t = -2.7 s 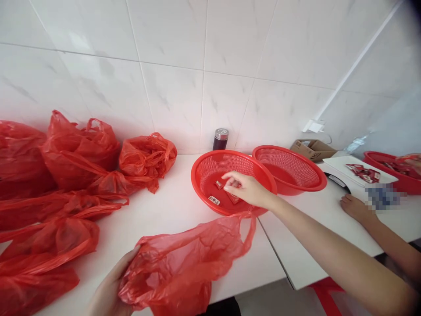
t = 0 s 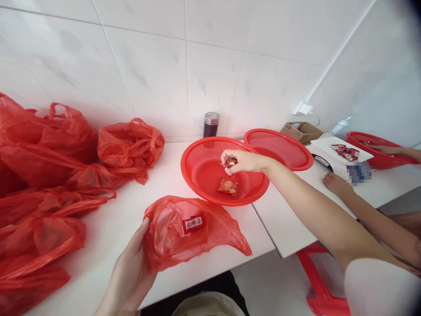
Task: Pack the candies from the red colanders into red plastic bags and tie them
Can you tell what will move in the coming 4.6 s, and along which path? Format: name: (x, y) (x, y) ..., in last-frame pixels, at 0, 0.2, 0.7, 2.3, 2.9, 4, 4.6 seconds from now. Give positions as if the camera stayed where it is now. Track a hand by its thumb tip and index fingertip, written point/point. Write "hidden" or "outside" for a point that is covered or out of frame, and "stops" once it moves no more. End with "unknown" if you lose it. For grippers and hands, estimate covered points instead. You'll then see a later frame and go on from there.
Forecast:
red plastic bag: (189, 231) (181, 236) (175, 238) outside (101, 315) (148, 264) (159, 242)
red patterned wrapped candies: (230, 162) (193, 221) (172, 238) hidden hidden hidden hidden
left hand: (153, 222)/(162, 210) (157, 222)/(166, 214) (135, 248)/(137, 227) (147, 244)/(150, 218) (139, 263)/(156, 262) (112, 247)/(120, 253) (140, 229)/(134, 232)
right hand: (228, 177)/(223, 170) (194, 234)/(187, 220) (225, 196)/(221, 183) unknown

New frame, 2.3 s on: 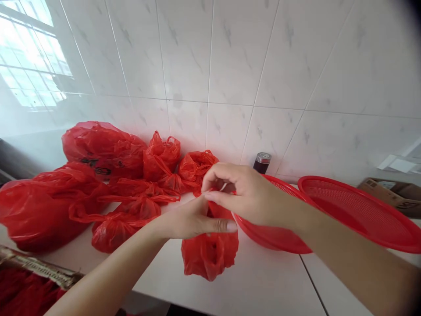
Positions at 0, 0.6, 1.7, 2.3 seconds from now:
red plastic bag: (209, 246) (194, 254) (197, 259) (201, 251)
left hand: (231, 221)/(228, 211) (216, 236)/(224, 242) (182, 230)/(183, 238) (191, 230)/(186, 231)
right hand: (217, 193)/(211, 196) (225, 217)/(215, 209) (216, 232)/(217, 237) (220, 229)/(222, 232)

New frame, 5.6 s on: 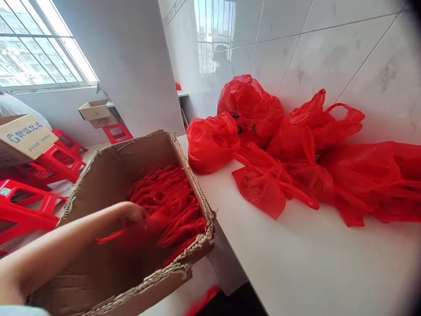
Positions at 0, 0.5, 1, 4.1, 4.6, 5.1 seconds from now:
tied red bag of candies: (262, 187) (262, 187) (262, 187) (136, 244) hidden hidden

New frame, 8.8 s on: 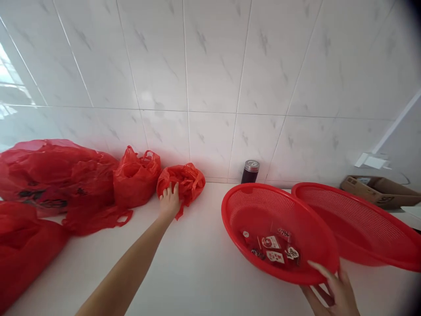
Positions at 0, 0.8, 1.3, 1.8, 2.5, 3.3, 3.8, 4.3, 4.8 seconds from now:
red plastic bag: hidden (190, 267) (214, 313) outside outside outside outside outside outside
small red wrapped candies: (253, 246) (248, 238) (248, 238) (248, 238) (251, 238) (256, 216) (233, 313) (239, 304) (239, 305)
red and white candy packets: (273, 249) (273, 247) (273, 247) (273, 247) (273, 247) (273, 247) (273, 247) (273, 245) (250, 241)
left hand: (183, 197)/(179, 185) (178, 265)/(182, 280) (161, 302)/(149, 262) outside (186, 283)/(183, 277) (201, 283)/(203, 265) (217, 302)/(212, 268) (205, 286)/(200, 260) (202, 283)/(199, 257)
right hand: (304, 280)/(315, 261) (201, 257)/(194, 257) (261, 313)/(255, 299) outside (258, 251)/(241, 228) (252, 216)/(252, 216) (242, 307)/(233, 295) (282, 264)/(265, 233) (245, 257)/(239, 246)

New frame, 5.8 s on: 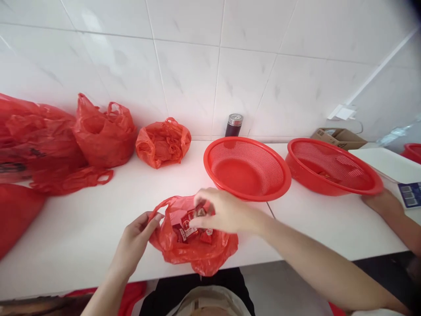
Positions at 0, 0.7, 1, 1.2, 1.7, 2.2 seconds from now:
red plastic bag: (195, 237) (170, 242) (146, 215) (151, 222) (118, 237) (152, 224)
left hand: (162, 215)/(162, 223) (44, 170)/(53, 178) (92, 133)/(121, 121) (171, 172)/(175, 168) (141, 162)/(149, 186) (134, 187)/(149, 173)
right hand: (198, 216)/(200, 204) (253, 171)/(236, 177) (200, 113)/(182, 111) (132, 116)/(109, 110) (144, 175)/(143, 171) (140, 177)/(140, 185)

